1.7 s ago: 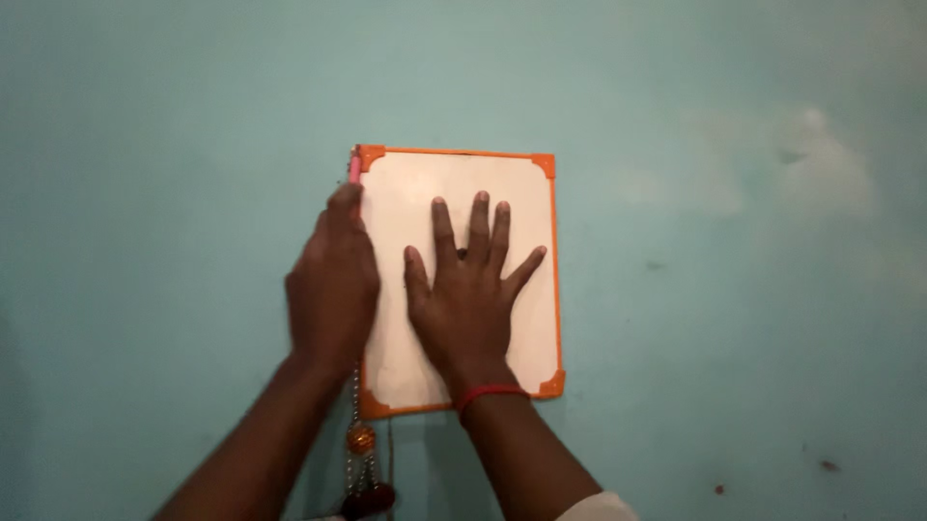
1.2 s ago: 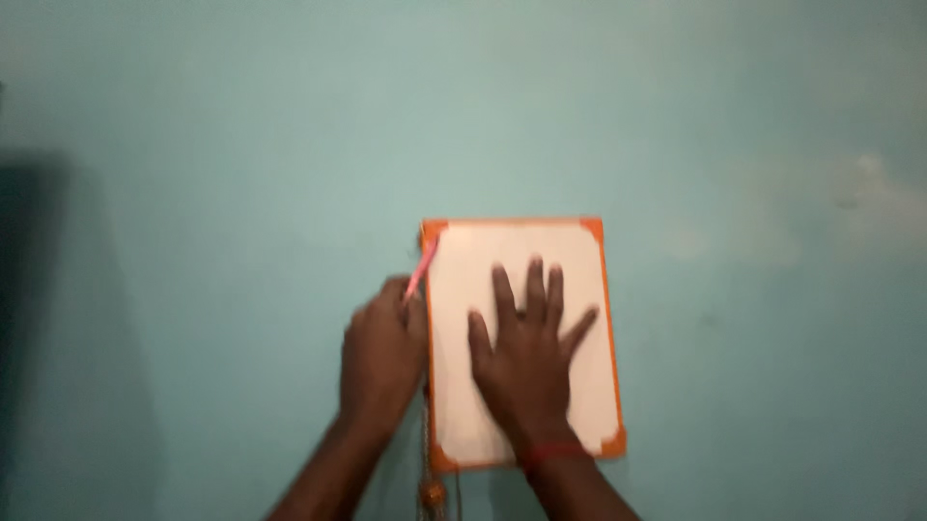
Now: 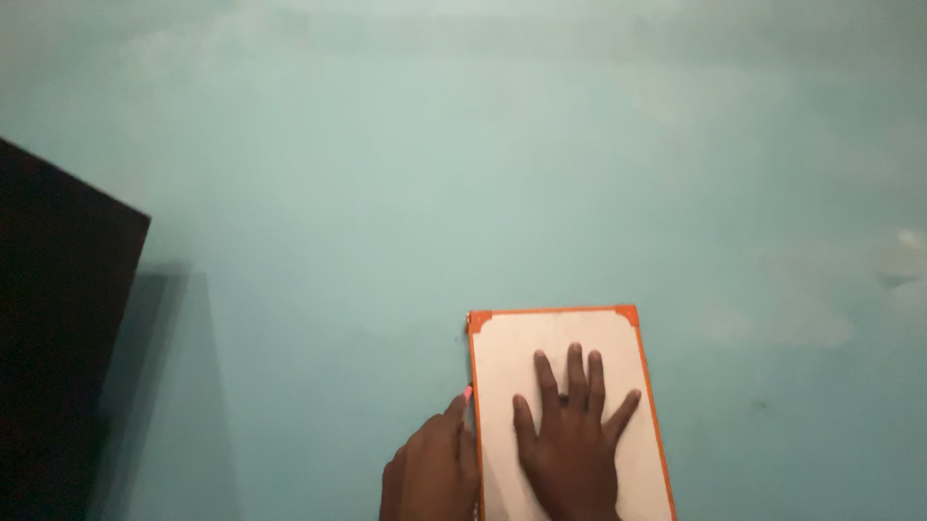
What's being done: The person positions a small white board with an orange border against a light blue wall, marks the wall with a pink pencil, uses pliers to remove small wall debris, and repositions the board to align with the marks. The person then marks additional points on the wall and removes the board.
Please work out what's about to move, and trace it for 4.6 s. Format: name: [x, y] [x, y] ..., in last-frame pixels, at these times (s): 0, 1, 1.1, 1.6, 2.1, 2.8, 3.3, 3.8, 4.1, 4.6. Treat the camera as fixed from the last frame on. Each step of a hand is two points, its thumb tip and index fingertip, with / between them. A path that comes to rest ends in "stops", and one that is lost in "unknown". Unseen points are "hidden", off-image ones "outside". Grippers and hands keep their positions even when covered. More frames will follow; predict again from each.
white board with orange border: [566, 431] [562, 437] [562, 437] [567, 434] [558, 440] [534, 442] [542, 424] [547, 433] [538, 435] [520, 399]
pink pencil: [468, 395] [448, 437] [454, 413] [558, 392] [571, 432] [573, 441] outside outside outside outside
left hand: [464, 427]/[463, 388] [440, 499]/[448, 452] [456, 466]/[461, 423] [544, 419]/[541, 415] [546, 440]/[545, 402] outside/[550, 434] [575, 517]/[567, 422] [575, 520]/[570, 425] [573, 518]/[564, 421] [541, 508]/[549, 390]
right hand: [521, 405]/[545, 356] [517, 419]/[537, 370] [517, 419]/[538, 370] [540, 429]/[542, 382] [549, 425]/[560, 384] [553, 414]/[545, 401] outside outside outside [646, 514]/outside

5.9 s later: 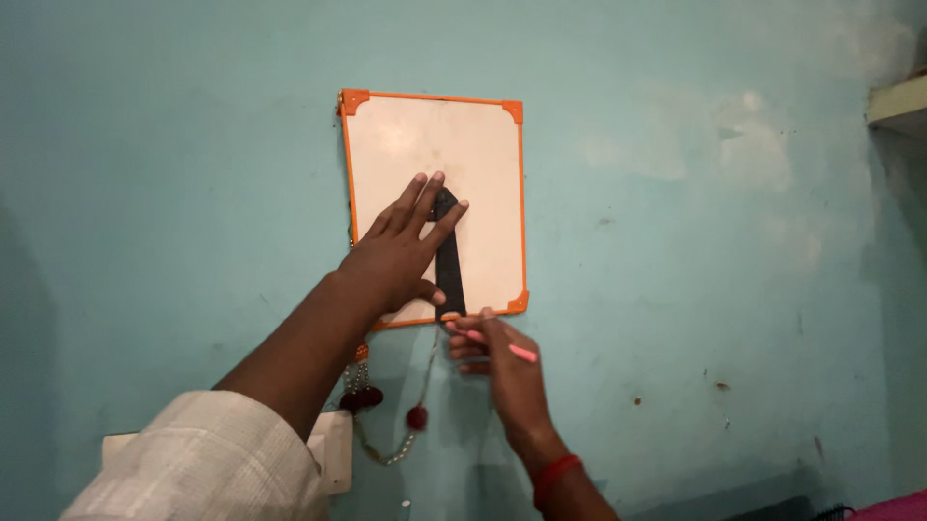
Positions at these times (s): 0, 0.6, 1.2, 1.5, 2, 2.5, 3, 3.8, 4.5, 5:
white board with orange border: [437, 208] [437, 208] [440, 207] [437, 206] [442, 208] [450, 205] [439, 206] [599, 235] [715, 444] [716, 458]
pink pencil: [498, 343] [545, 328] [551, 328] [555, 328] [581, 304] [527, 275] [521, 270] [697, 304] [834, 483] [814, 493]
left hand: [441, 306]/[465, 202] [439, 306]/[465, 202] [442, 306]/[467, 202] [442, 304]/[465, 200] [445, 304]/[470, 201] [452, 295]/[418, 175] [450, 285]/[371, 193] [515, 309]/[509, 216] [647, 489]/[647, 404] [664, 493]/[638, 395]
right hand: [492, 310]/[455, 323] [546, 298]/[508, 316] [555, 296]/[513, 313] [559, 296]/[520, 315] [567, 285]/[558, 283] [495, 284]/[524, 248] [484, 286]/[513, 245] [647, 316]/[689, 286] [791, 506]/[827, 464] [785, 520]/[810, 483]

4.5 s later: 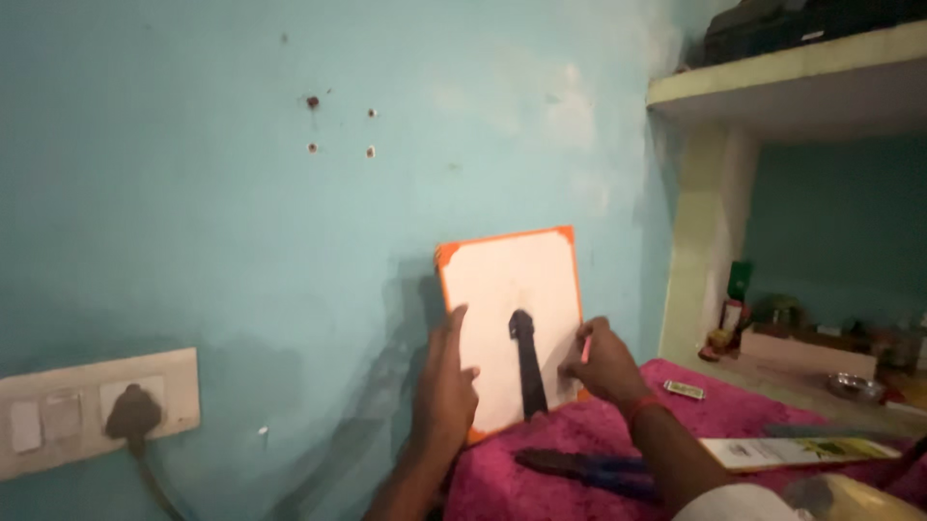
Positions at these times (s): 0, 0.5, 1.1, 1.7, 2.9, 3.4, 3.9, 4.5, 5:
white board with orange border: [514, 331] [515, 341] [500, 341] [498, 346] [489, 355] [494, 357] [486, 359] stops
pink pencil: [587, 347] [576, 356] [570, 353] [554, 358] hidden [587, 435] hidden hidden [588, 448]
blue-handled pliers: [591, 470] [591, 470] [591, 470] [591, 470] [591, 470] [591, 470] [582, 463] [601, 437] [579, 380]
left hand: [462, 371]/[464, 305] [475, 372]/[458, 300] [473, 365]/[424, 316] [472, 371]/[438, 313] [470, 375]/[440, 324] [476, 373]/[442, 323] [489, 386]/[473, 326] [477, 381]/[463, 325] [484, 364]/[469, 312]
right hand: [561, 367]/[584, 335] [559, 378]/[576, 351] [556, 377]/[567, 350] [550, 375]/[551, 350] [609, 413]/[607, 396] [604, 446]/[611, 420] [567, 475]/[574, 462] [582, 436]/[578, 428] [554, 383]/[547, 364]

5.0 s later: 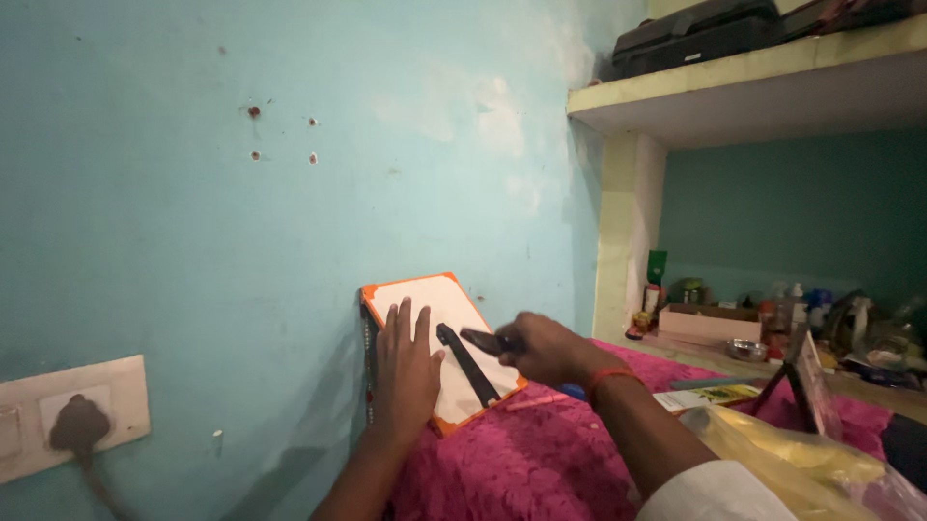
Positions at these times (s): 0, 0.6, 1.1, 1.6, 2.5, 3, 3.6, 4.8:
blue-handled pliers: [524, 357] [421, 281] [277, 145] [256, 102] [312, 131] [301, 142] [315, 134] [314, 133]
left hand: [441, 352]/[424, 306] [434, 310]/[414, 272] [294, 184]/[308, 199] [271, 115]/[292, 124] [267, 152]/[252, 115] [254, 130]/[245, 77] [242, 117]/[243, 87] [260, 127]/[253, 74]
right hand: [502, 361]/[497, 347] [395, 268]/[400, 243] [252, 169]/[289, 135] [266, 184]/[289, 107] [308, 161]/[341, 142] [303, 171]/[327, 140] [311, 157]/[336, 136] [312, 155]/[339, 136]

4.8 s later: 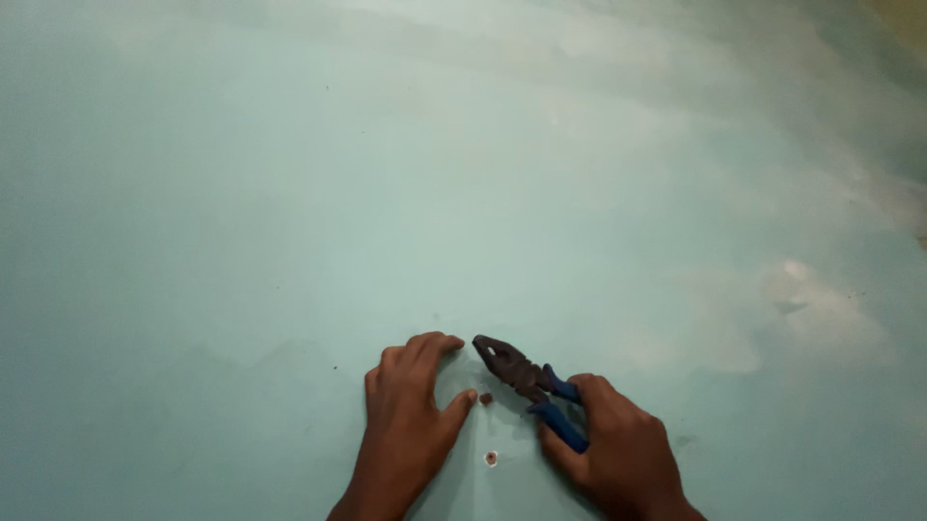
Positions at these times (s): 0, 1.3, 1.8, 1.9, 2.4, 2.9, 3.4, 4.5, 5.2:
blue-handled pliers: [539, 389] [540, 396] [541, 394] [541, 395] [539, 390] [543, 393] [542, 378] [544, 384] [542, 454]
left hand: [470, 400]/[458, 338] [470, 401]/[467, 360] [473, 398]/[470, 359] [466, 394]/[469, 360] [448, 400]/[485, 377] [446, 405]/[479, 368] [437, 417]/[494, 366] [441, 413]/[438, 340] [476, 462]/[462, 408]
right hand: [540, 421]/[571, 385] [549, 431]/[572, 392] [549, 433]/[573, 390] [549, 430]/[573, 388] [549, 428]/[573, 386] [550, 426]/[575, 386] [549, 413]/[574, 380] [549, 422]/[575, 388] [550, 485]/[577, 430]

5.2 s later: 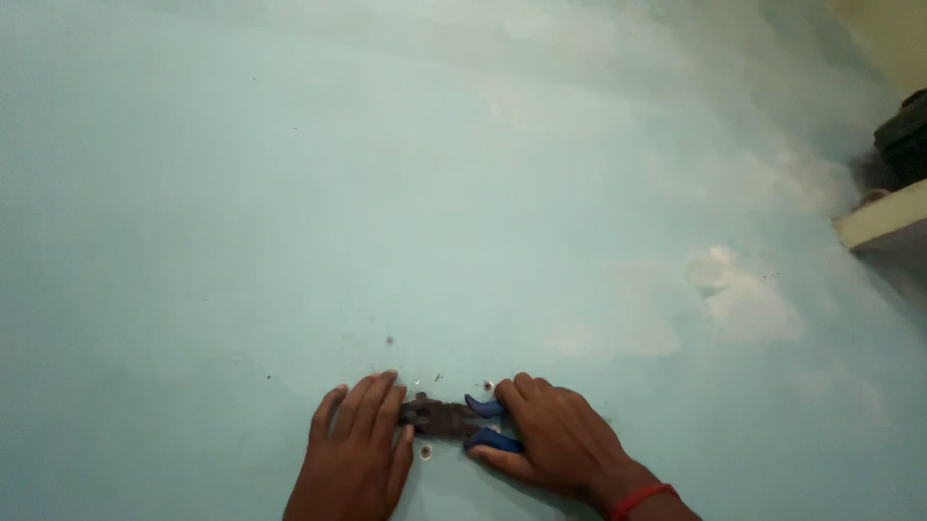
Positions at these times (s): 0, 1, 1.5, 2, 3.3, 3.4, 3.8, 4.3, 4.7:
blue-handled pliers: [469, 423] [473, 386] [470, 381] [471, 380] [469, 387] [467, 382] [464, 387] [473, 378] [470, 379]
left hand: [408, 433]/[395, 385] [397, 419]/[397, 372] [391, 428]/[399, 378] [388, 421]/[394, 377] [427, 405]/[397, 361] [424, 405]/[395, 361] [420, 408]/[389, 363] [429, 406]/[397, 365] [429, 403]/[391, 364]
right hand: [475, 449]/[503, 399] [465, 424]/[510, 371] [463, 409]/[513, 370] [475, 373]/[511, 366] [481, 427]/[494, 355] [480, 419]/[494, 351] [486, 423]/[500, 344] [536, 396]/[517, 336] [533, 398]/[520, 361]

